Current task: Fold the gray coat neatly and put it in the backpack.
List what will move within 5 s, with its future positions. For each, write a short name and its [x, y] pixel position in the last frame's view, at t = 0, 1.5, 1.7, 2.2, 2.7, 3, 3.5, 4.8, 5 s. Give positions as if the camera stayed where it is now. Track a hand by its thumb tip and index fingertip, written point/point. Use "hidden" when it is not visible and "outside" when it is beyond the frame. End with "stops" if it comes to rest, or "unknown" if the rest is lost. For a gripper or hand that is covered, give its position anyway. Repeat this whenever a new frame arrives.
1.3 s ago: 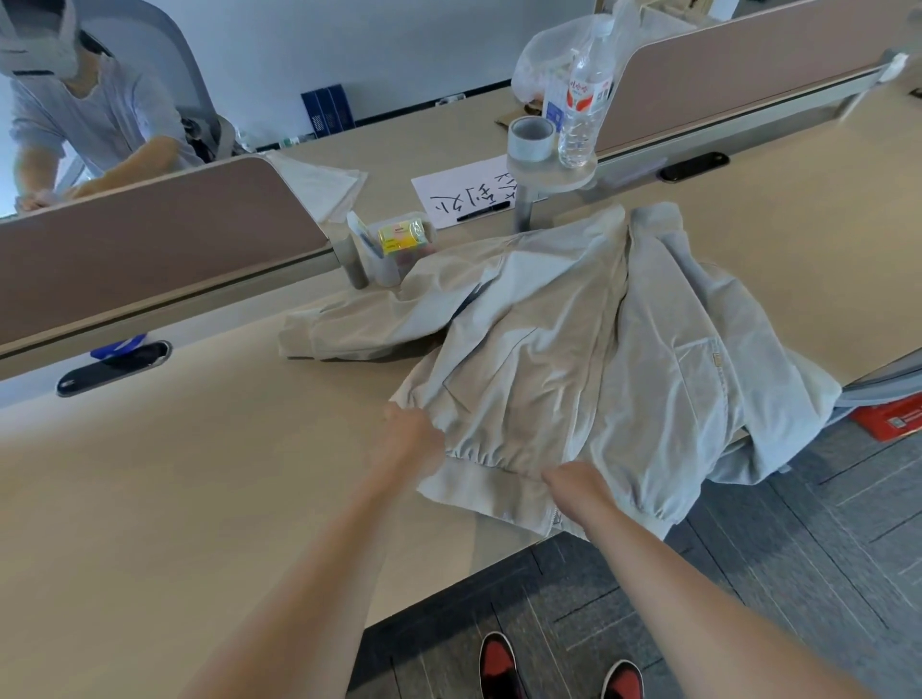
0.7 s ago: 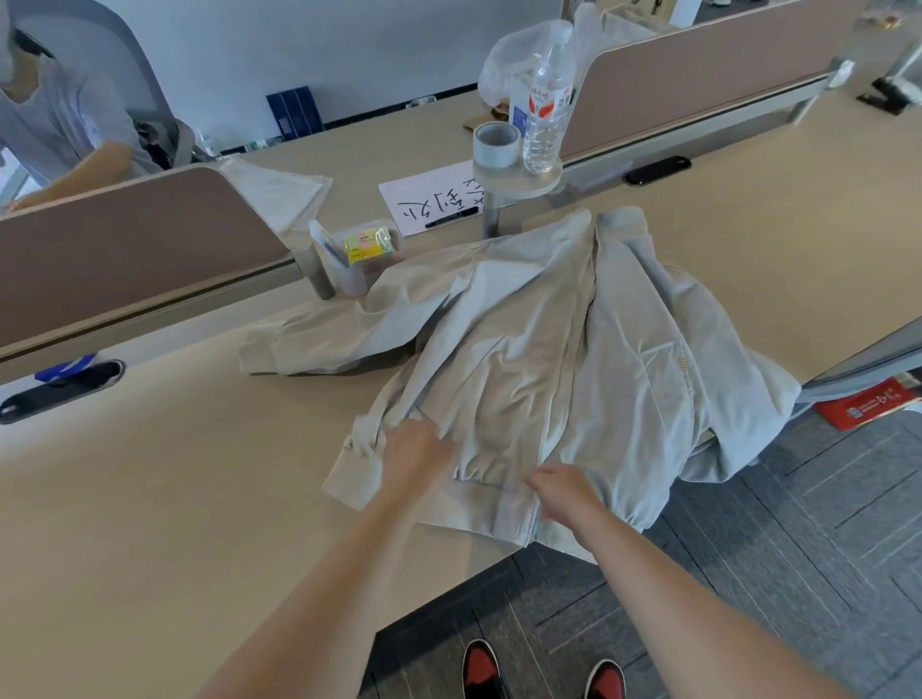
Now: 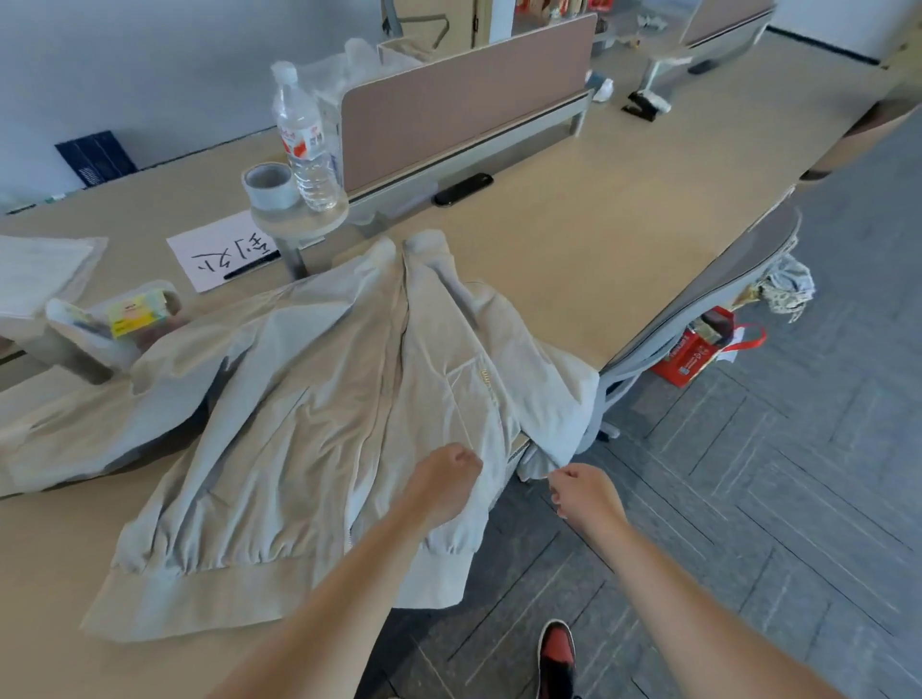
light gray coat: [353, 425] [424, 374] [430, 355] [444, 345] [437, 326] [418, 344] [432, 356] stops
left hand: [467, 462]/[467, 480] [462, 267]/[456, 272] [471, 247]/[467, 256] [516, 232]/[518, 239] [481, 186]/[491, 214] [482, 252]/[482, 261] [496, 277]/[519, 274] [489, 262]/[476, 262] [506, 264]/[497, 249]
right hand: [556, 481]/[558, 489] [520, 260]/[518, 255] [546, 240]/[555, 240] [561, 270]/[563, 280] [512, 203]/[517, 197] [485, 296]/[456, 292] [575, 338]/[561, 315] [571, 399]/[565, 400] [535, 355]/[546, 352]

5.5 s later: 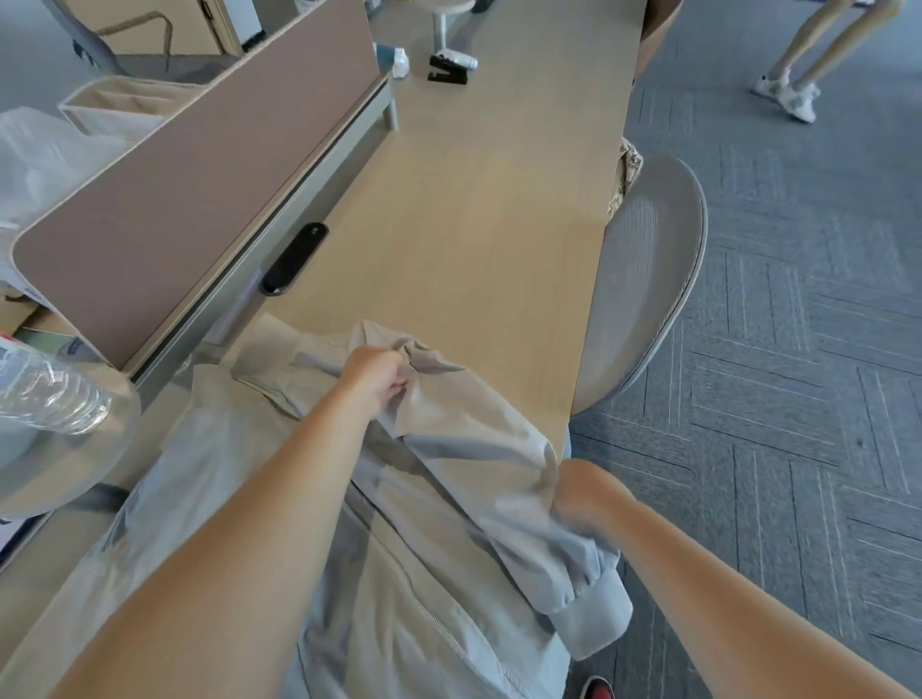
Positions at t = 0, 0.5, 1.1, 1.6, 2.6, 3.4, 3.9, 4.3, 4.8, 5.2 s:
light gray coat: [382, 526] [379, 519] [379, 494] [364, 500] [396, 552] [394, 576] [377, 516] [345, 527] [337, 580] [337, 580]
left hand: [398, 366]/[404, 361] [362, 362]/[367, 364] [352, 336]/[357, 334] [337, 336]/[343, 339] [442, 411]/[444, 418] [423, 433]/[421, 431] [490, 413]/[477, 416] [475, 431]/[478, 438] outside unknown
right hand: [573, 502]/[566, 504] [482, 386]/[479, 384] [459, 335]/[465, 339] [455, 372]/[469, 384] [567, 539]/[596, 519] [588, 546]/[584, 540] [558, 504]/[543, 474] [568, 516]/[552, 480] [402, 564]/[389, 548] outside

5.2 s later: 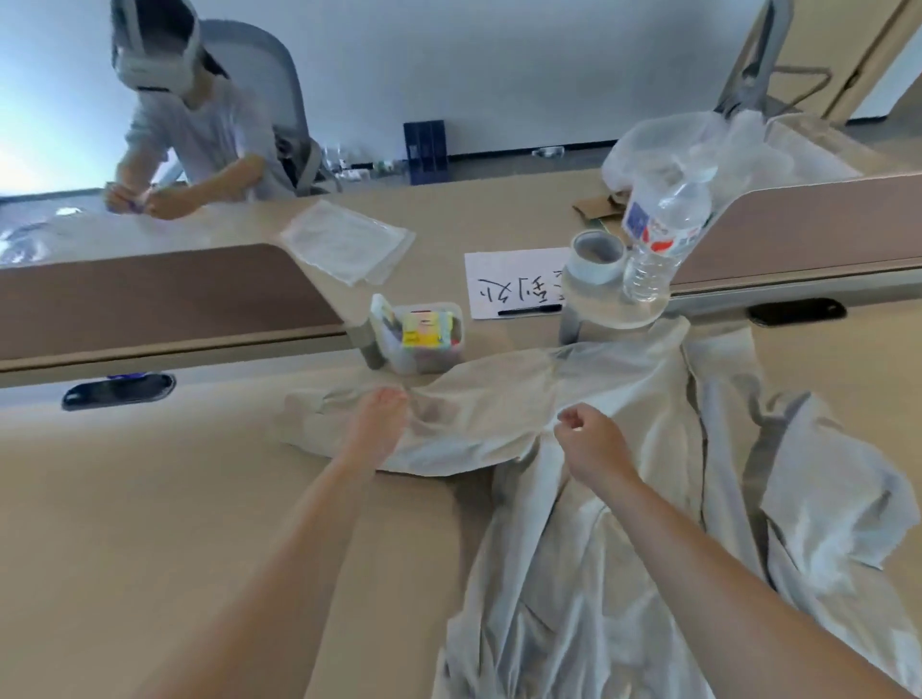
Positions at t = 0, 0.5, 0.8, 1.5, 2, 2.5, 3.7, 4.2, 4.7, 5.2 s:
light gray coat: [670, 483] [597, 411] [598, 410] [672, 512] [724, 506] [733, 520] [697, 518] [675, 525] [666, 524] [666, 514]
right hand: [561, 425]/[558, 415] [439, 381]/[431, 365] [457, 395]/[442, 398] [573, 382]/[563, 390] [645, 488]/[643, 509] [638, 503]/[635, 519] [611, 396]/[611, 404] [601, 386]/[596, 391] [612, 396]/[607, 389] [614, 380]/[606, 390]

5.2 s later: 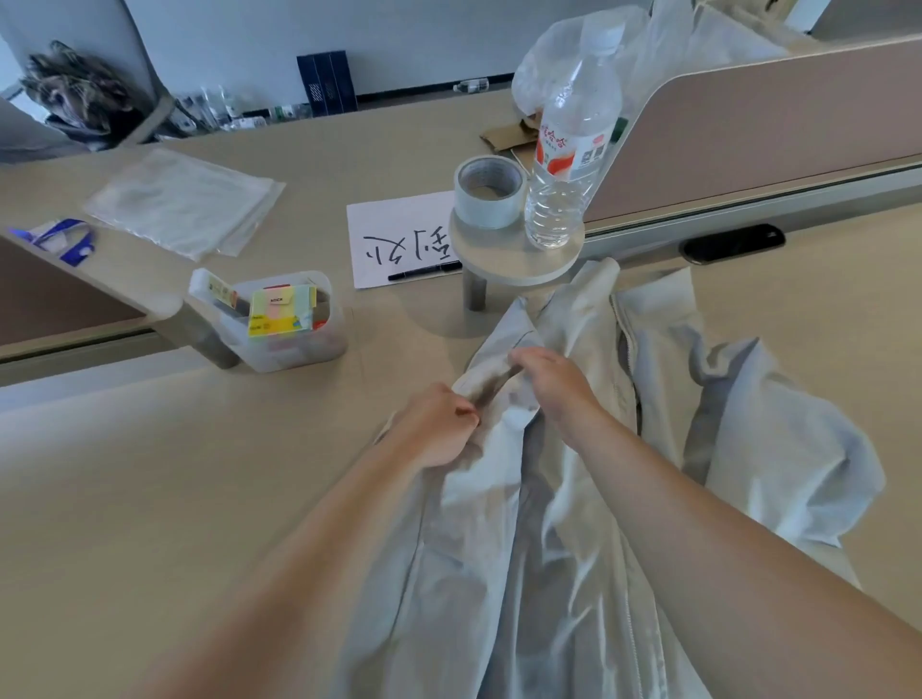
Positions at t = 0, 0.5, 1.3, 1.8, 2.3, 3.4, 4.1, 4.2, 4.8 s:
light gray coat: [591, 504] [589, 485] [601, 518] [610, 536] [623, 601] [660, 612] outside outside [509, 663]
left hand: [471, 414]/[483, 432] [491, 445]/[475, 461] [494, 459]/[495, 461] [476, 549]/[498, 564] outside outside outside outside outside
right hand: [512, 354]/[506, 366] [499, 346]/[490, 353] [484, 390]/[474, 396] [510, 474]/[490, 498] [443, 650]/[433, 685] outside outside outside [412, 687]/[404, 683]

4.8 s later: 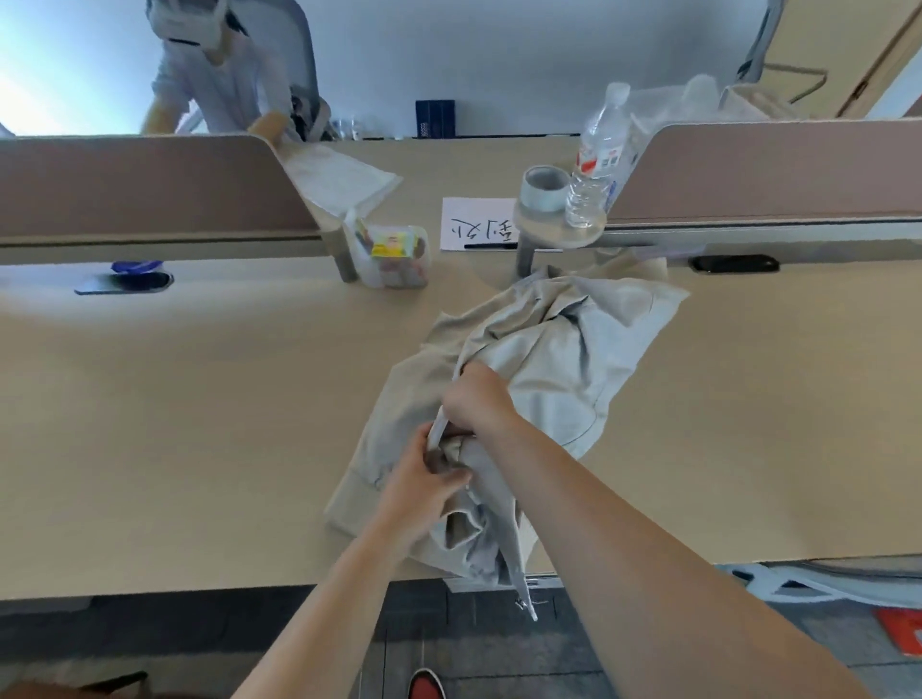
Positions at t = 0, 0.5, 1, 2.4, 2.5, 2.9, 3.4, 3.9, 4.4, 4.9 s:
light gray coat: [511, 389] [471, 372] [498, 397] [481, 380] [489, 375] [477, 382] [500, 377] [488, 366] [488, 386] [520, 393]
left hand: [468, 475]/[455, 431] [422, 423]/[393, 420] [438, 460]/[382, 462] [303, 455]/[303, 461] [302, 448]/[300, 454] [431, 347]/[428, 344] [505, 323]/[506, 332] [460, 293]/[454, 297] [475, 320]/[471, 316] [579, 325]/[577, 314]
right hand: [458, 394]/[453, 395] [395, 399]/[375, 395] [445, 371]/[423, 359] [376, 389]/[383, 392] [380, 387]/[386, 391] [477, 325]/[474, 327] [585, 310]/[577, 314] [541, 283]/[531, 280] [537, 316]/[532, 308] [642, 345]/[646, 337]

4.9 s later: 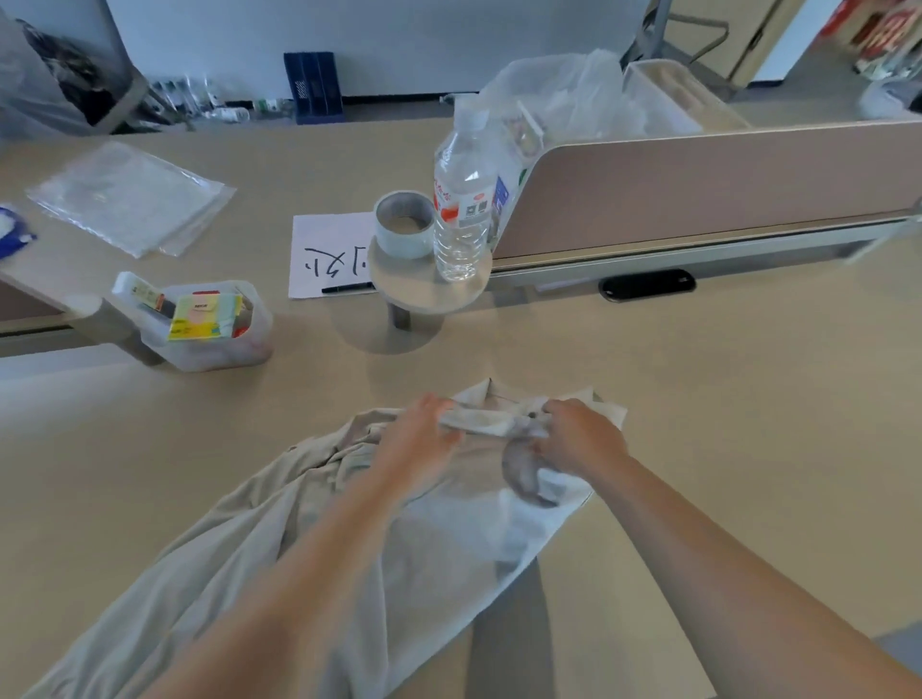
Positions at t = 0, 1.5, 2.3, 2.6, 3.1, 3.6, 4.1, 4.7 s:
light gray coat: [382, 540] [431, 510] [387, 566] [346, 634] [281, 644] [308, 639] outside outside
left hand: [456, 429]/[454, 406] [505, 389]/[509, 398] [481, 459]/[481, 467] [270, 571]/[273, 575] outside outside/[158, 690] outside outside
right hand: [539, 438]/[544, 420] [563, 404]/[581, 419] [570, 428]/[568, 417] [421, 509]/[415, 507] outside outside outside outside

